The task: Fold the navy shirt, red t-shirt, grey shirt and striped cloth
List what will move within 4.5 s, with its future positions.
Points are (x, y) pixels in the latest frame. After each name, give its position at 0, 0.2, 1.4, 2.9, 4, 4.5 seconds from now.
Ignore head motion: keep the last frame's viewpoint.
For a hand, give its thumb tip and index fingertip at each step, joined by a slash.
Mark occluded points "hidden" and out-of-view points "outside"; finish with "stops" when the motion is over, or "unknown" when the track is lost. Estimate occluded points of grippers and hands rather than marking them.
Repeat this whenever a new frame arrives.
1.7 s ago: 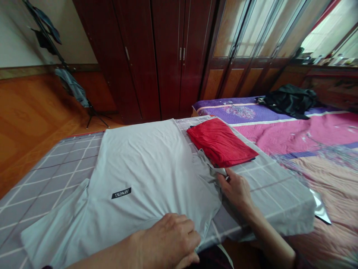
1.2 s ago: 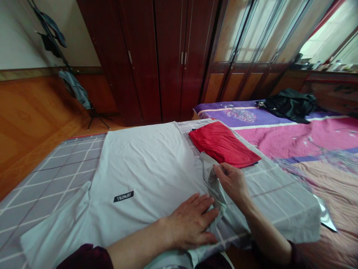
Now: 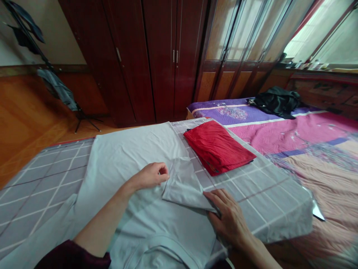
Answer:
light grey t-shirt: (140, 191) (139, 191) (140, 186) (143, 179) (145, 187) (144, 188)
left hand: (168, 173)/(167, 174) (174, 170)/(171, 164) (194, 160)/(189, 159) (190, 159)/(185, 156) (171, 169)/(171, 161) (159, 190)/(164, 170)
right hand: (214, 210)/(203, 196) (215, 209)/(203, 199) (214, 214)/(206, 211) (206, 223)/(198, 216) (206, 225)/(201, 225) (188, 195)/(182, 176)

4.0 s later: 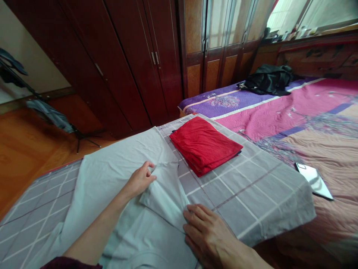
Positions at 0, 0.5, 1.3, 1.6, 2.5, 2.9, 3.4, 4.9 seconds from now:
light grey t-shirt: (131, 202) (126, 204) (136, 191) (138, 188) (136, 192) (141, 190) (137, 190) (132, 187)
left hand: (155, 177)/(155, 169) (141, 203)/(147, 180) outside outside (65, 228)/(73, 224) (63, 225)/(76, 212) (63, 227)/(73, 218) (93, 203)/(92, 204)
right hand: (187, 235)/(184, 236) (173, 203)/(164, 185) (138, 235)/(115, 225) (138, 232)/(115, 225) (137, 235)/(119, 227) (134, 243)/(113, 242) (132, 244)/(109, 234) (131, 243)/(114, 239)

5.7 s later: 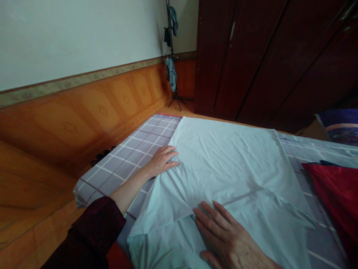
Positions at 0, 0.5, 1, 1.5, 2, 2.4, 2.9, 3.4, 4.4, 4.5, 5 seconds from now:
light grey t-shirt: (219, 191) (222, 197) (216, 213) (208, 207) (205, 189) (202, 178) (201, 174) (198, 173) (204, 176) stops
left hand: (178, 164)/(179, 154) (153, 226)/(160, 212) (160, 205)/(165, 199) (220, 214)/(222, 183) (225, 214)/(228, 184) (224, 216)/(232, 174) (224, 204)/(234, 177) (225, 202)/(237, 180) (228, 215)/(229, 183) stops
right hand: (207, 250)/(193, 222) (207, 257)/(191, 223) (217, 237)/(208, 201) (233, 218)/(226, 189) (221, 159)/(222, 148) (176, 151)/(177, 140) (175, 131)/(180, 124) (176, 123)/(182, 116) (212, 142)/(217, 134) (230, 132)/(238, 128) (255, 137)/(267, 132)

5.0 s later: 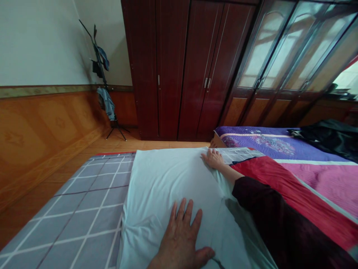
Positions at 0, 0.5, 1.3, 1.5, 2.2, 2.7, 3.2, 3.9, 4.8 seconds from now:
light grey t-shirt: (179, 217) (180, 217) (180, 221) (179, 220) (182, 223) (180, 223) (180, 224) (185, 248) (208, 263)
right hand: (199, 156)/(203, 150) (200, 156)/(203, 150) (210, 168)/(215, 160) (204, 181)/(207, 169) (190, 182)/(191, 169) (174, 185)/(175, 171) (203, 184)/(204, 174) outside/(249, 253) outside

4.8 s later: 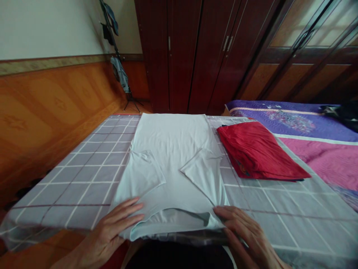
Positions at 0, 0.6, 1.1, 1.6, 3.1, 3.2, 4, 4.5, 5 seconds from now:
light grey t-shirt: (173, 164) (173, 168) (173, 176) (173, 171) (176, 147) (177, 147) (177, 148) (174, 149) (173, 149)
left hand: (127, 230)/(146, 218) (104, 217)/(133, 201) (103, 240)/(122, 231) (112, 192)/(123, 190) (137, 153)/(135, 139) (135, 159)/(134, 144) (147, 148)/(146, 141) (167, 145)/(166, 136) (203, 136)/(202, 129)
right hand: (228, 238)/(218, 233) (232, 219)/(215, 208) (245, 237)/(235, 239) (235, 184)/(225, 182) (175, 160)/(172, 148) (181, 164)/(178, 152) (191, 163)/(190, 151) (196, 157)/(198, 146) (193, 158)/(196, 146)

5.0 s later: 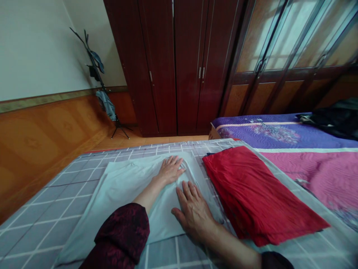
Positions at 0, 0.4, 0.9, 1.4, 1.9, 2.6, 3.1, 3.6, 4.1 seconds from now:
light grey t-shirt: (148, 198) (147, 198) (148, 198) (150, 196) (151, 195) (153, 194) stops
left hand: (185, 171)/(184, 161) (175, 164)/(175, 158) (177, 170)/(175, 161) (170, 166)/(165, 156) (152, 169)/(147, 160) (155, 221)/(159, 197) (94, 236)/(98, 210) (70, 248)/(64, 251) (66, 243)/(72, 232)
right hand: (172, 210)/(177, 189) (174, 208)/(179, 188) (178, 205)/(180, 187) (178, 204)/(181, 186) (178, 204)/(181, 185) (170, 222)/(166, 198) (175, 212)/(175, 190) (176, 207)/(177, 188) (176, 207)/(177, 188)

